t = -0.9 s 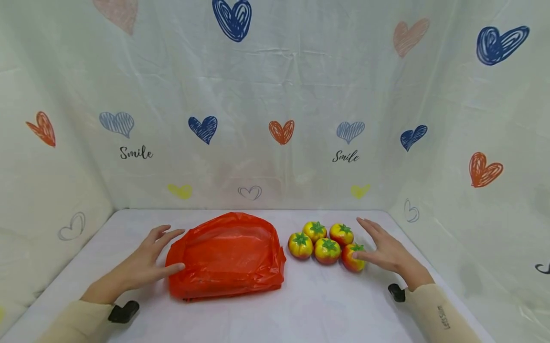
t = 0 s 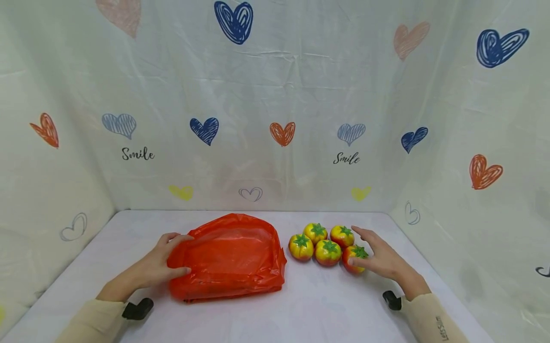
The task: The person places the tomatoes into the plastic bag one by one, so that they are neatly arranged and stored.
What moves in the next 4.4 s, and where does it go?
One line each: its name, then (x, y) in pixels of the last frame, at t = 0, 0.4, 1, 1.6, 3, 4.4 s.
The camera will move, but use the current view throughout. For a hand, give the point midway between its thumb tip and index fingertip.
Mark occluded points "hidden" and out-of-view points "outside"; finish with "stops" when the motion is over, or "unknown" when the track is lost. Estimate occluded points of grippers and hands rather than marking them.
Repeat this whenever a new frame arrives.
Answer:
yellow-red tomato: (355, 259) (355, 259) (355, 259) (355, 259) (355, 259) (339, 250)
right hand: (349, 246) (349, 248) (348, 251) (349, 255) (351, 257) (332, 251)

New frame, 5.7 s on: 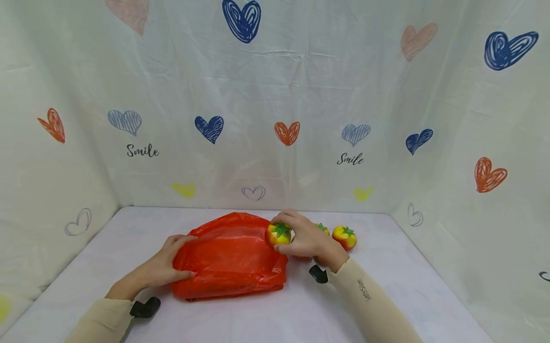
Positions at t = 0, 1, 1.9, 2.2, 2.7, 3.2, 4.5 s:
yellow-red tomato: (278, 235) (229, 233) (214, 241) stops
right hand: (270, 239) (219, 238) (202, 245) (202, 246) (201, 246) (202, 245) (233, 241)

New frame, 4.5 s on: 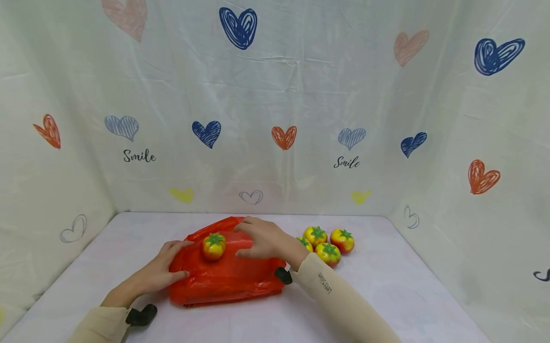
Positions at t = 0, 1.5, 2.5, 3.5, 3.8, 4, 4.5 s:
right hand: (231, 245) (292, 246) (324, 231) (338, 236) stops

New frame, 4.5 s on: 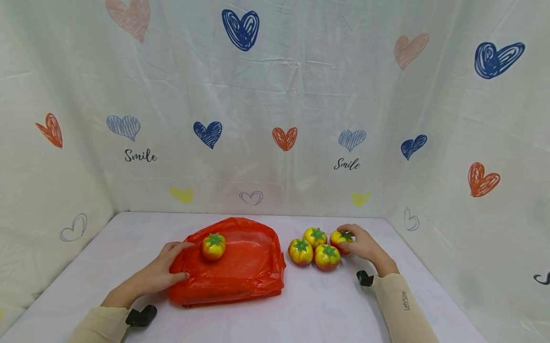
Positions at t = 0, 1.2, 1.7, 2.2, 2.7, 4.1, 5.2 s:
yellow-red tomato: (341, 242) (341, 238) (338, 231) (330, 228) (321, 230) (285, 233) (240, 232)
right hand: (339, 239) (338, 235) (335, 230) (326, 229) (316, 232) (278, 237) (232, 237)

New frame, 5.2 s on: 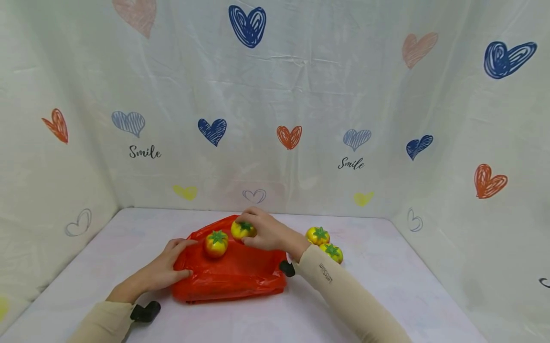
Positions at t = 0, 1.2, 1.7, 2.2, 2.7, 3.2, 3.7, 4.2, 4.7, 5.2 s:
yellow-red tomato: (243, 231) (235, 240) stops
right hand: (235, 235) (224, 245) (224, 245) (225, 246) (233, 234) (250, 228) (265, 233) (280, 242) (297, 251) (315, 255)

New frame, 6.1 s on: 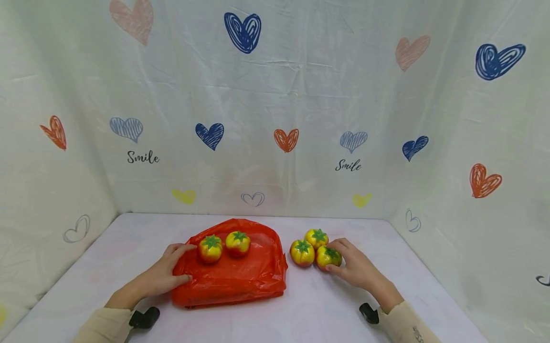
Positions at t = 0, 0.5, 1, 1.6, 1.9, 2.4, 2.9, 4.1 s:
yellow-red tomato: (328, 258) (328, 258) (328, 259) (328, 258) (327, 258) (329, 257) (330, 255) (319, 247)
right hand: (325, 260) (324, 261) (324, 260) (323, 261) (323, 262) (325, 261) (326, 259) (314, 251)

